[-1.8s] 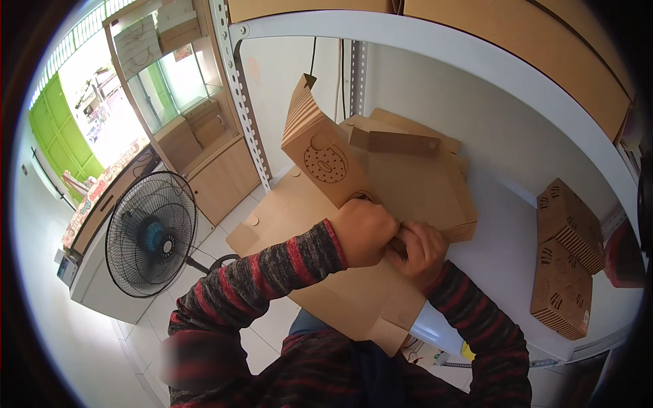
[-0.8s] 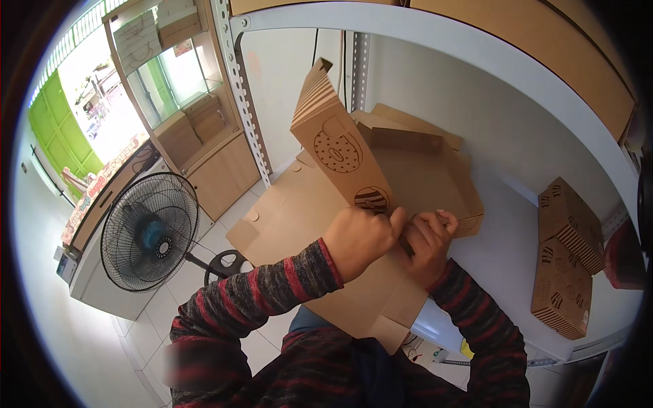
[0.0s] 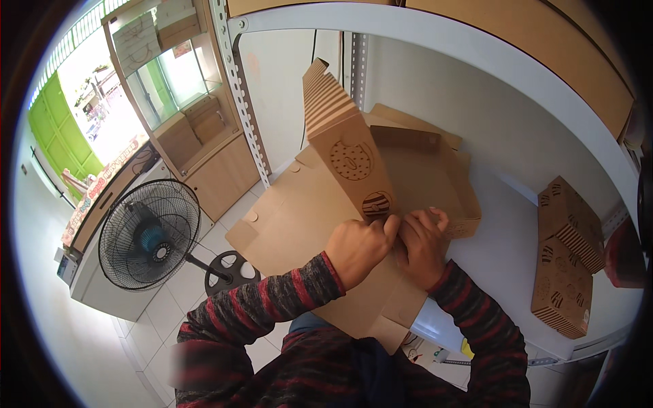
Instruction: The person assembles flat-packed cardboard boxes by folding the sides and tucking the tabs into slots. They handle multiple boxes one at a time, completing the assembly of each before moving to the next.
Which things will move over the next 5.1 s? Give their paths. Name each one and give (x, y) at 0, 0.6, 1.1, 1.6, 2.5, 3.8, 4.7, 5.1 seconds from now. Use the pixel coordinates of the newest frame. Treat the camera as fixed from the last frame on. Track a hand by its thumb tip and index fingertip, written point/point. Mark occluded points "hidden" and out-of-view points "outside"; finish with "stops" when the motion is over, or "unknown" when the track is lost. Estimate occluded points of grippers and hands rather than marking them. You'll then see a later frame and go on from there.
donut-print cardboard box: (386, 175) (380, 176) (387, 188) (386, 200) (393, 192) (403, 169) (379, 169) (385, 167)
left hand: (380, 237)/(381, 229) (375, 242)/(380, 236) (330, 240)/(341, 237) (319, 244)/(310, 198) (313, 223)/(319, 176) (338, 246)/(351, 239) (303, 231)/(310, 226) (295, 235)/(301, 231)
right hand: (393, 238)/(396, 234) (514, 164)/(510, 161) (498, 177)/(484, 182) (477, 188)/(470, 198) (443, 195)/(453, 194) (451, 211)/(454, 200) (414, 256)/(415, 242) (436, 236)/(432, 232)

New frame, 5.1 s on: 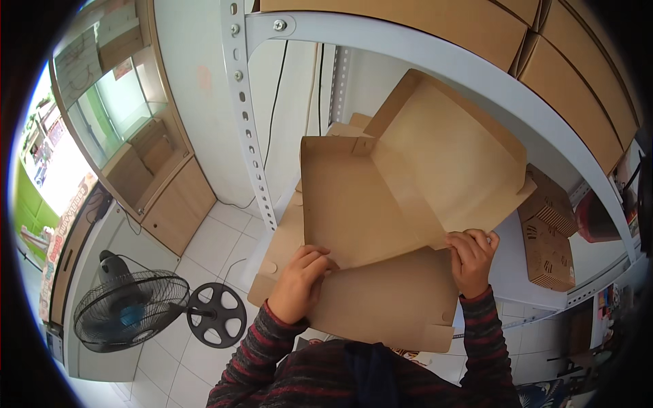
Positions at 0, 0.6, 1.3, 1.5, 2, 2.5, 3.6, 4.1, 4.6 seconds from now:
donut-print cardboard box: (403, 189) (394, 192) (398, 186) (399, 187) (387, 180) (395, 185) (391, 191) stops
left hand: (322, 274)/(331, 270) (355, 282)/(366, 281) (396, 237)/(399, 231) (402, 239)/(401, 236) (393, 239)/(398, 235) (390, 240)/(394, 237) (395, 245)/(400, 241) (386, 244)/(392, 237) (396, 254)/(401, 244)
right hand: (454, 243)/(452, 241) (427, 250)/(425, 246) (428, 254)/(421, 249) (427, 249)/(420, 241) (417, 247)/(416, 241) (421, 245)/(420, 239) (420, 244)/(419, 241) (416, 252)/(415, 252) (419, 253)/(414, 251)

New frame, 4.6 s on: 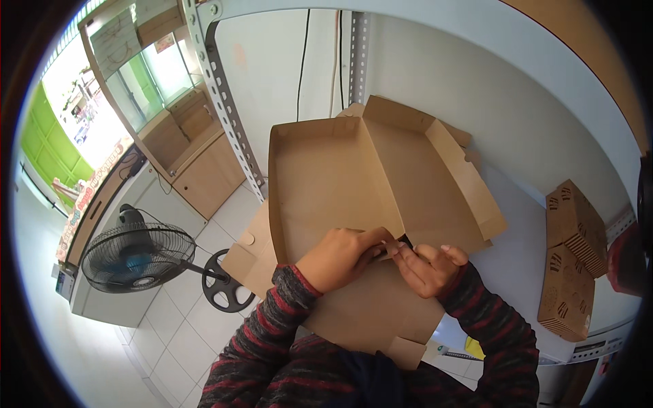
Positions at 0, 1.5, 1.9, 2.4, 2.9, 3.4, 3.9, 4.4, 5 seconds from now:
donut-print cardboard box: (383, 178) (374, 190) (375, 192) (379, 192) (380, 193) (389, 188) (398, 188) (411, 185) (368, 188)
left hand: (378, 251)/(385, 242) (365, 266)/(366, 257) (373, 259)/(365, 256) (380, 261)/(372, 258) (380, 260)/(371, 259) (326, 310)/(312, 276) (336, 312)/(335, 310) (291, 240)/(299, 236) (375, 250)/(376, 248)
right hand: (406, 257)/(401, 252) (411, 256)/(408, 248) (454, 249)/(457, 253) (458, 246)/(456, 244) (457, 249)/(453, 244) (467, 236)/(474, 232) (460, 231)/(485, 213) (478, 244)/(489, 232) (462, 274)/(454, 232)

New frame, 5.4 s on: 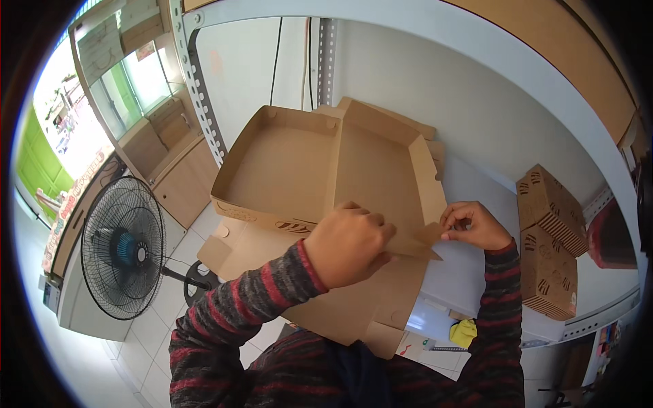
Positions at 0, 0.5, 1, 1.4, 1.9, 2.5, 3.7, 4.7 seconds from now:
donut-print cardboard box: (339, 175) (339, 166) (336, 164) (340, 164) (336, 167) (339, 163) (348, 162) (342, 147)
left hand: (382, 249)/(380, 238) (415, 219)/(415, 214) (408, 209)/(409, 207) (406, 223)/(417, 203) (442, 210)/(436, 207) (424, 215)/(426, 213) (421, 216)/(423, 212) (411, 209)/(415, 206)
right hand: (442, 241)/(446, 232) (427, 228)/(439, 217) (428, 243)/(430, 239) (437, 232)/(439, 231) (436, 232)/(441, 233) (437, 231)/(442, 238) (434, 231)/(440, 235) (429, 221)/(432, 222)

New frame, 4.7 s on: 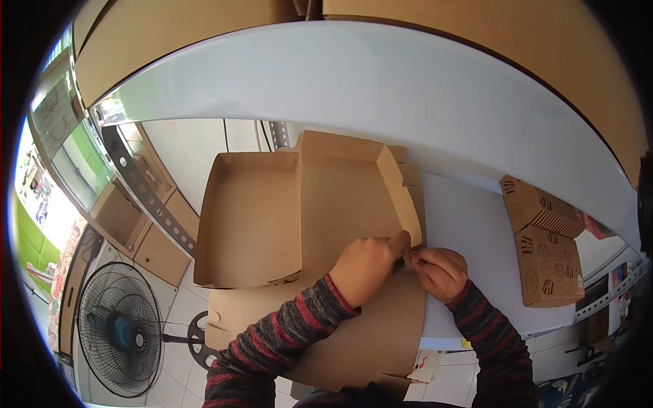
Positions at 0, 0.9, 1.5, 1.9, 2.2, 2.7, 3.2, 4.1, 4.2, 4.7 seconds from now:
donut-print cardboard box: (304, 216) (308, 224) (312, 225) (308, 227) (309, 227) (315, 235) (328, 286) (337, 241) (334, 235) (332, 236)
left hand: (395, 255)/(399, 250) (403, 279)/(397, 267) (400, 271)/(401, 264) (402, 271)/(397, 264) (294, 249)/(299, 224) (244, 298)/(241, 288) (314, 332)/(313, 285) (241, 203)/(250, 202) (235, 205)/(244, 198) (236, 218)/(246, 211)
right hand: (417, 261)/(420, 263) (414, 277)/(416, 264) (421, 266)/(420, 263) (422, 268)/(422, 262) (426, 262)/(430, 245) (443, 235)/(443, 226) (450, 196)/(451, 166) (445, 208)/(425, 200) (449, 205)/(428, 195) (436, 214)/(425, 195)

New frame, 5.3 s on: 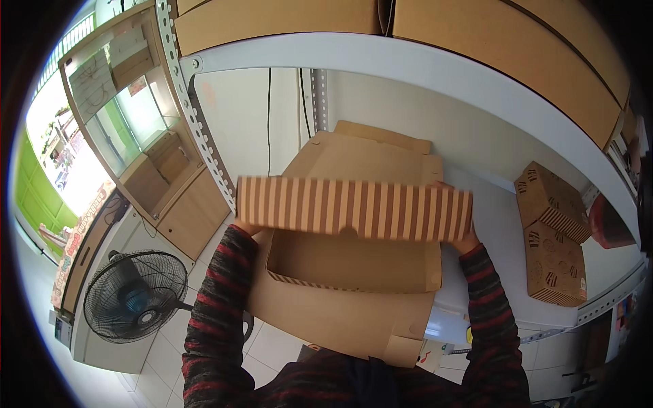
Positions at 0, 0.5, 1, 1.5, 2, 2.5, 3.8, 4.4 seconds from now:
donut-print cardboard box: (355, 226) (358, 238) (352, 238) (351, 236) (342, 231) (329, 233) (329, 227) (353, 217)
left hand: (281, 202)/(284, 187) (284, 219)/(282, 189) (275, 297)/(260, 266) (277, 285)/(262, 255) (289, 274)/(241, 250) (372, 311)/(358, 285) (291, 283)/(291, 273) (298, 278)/(288, 268)
right hand: (435, 207)/(435, 183) (430, 223)/(432, 187) (433, 303)/(477, 239) (435, 294)/(448, 263) (420, 289)/(434, 257) (377, 301)/(396, 265) (386, 302)/(398, 274) (367, 293)/(351, 247)

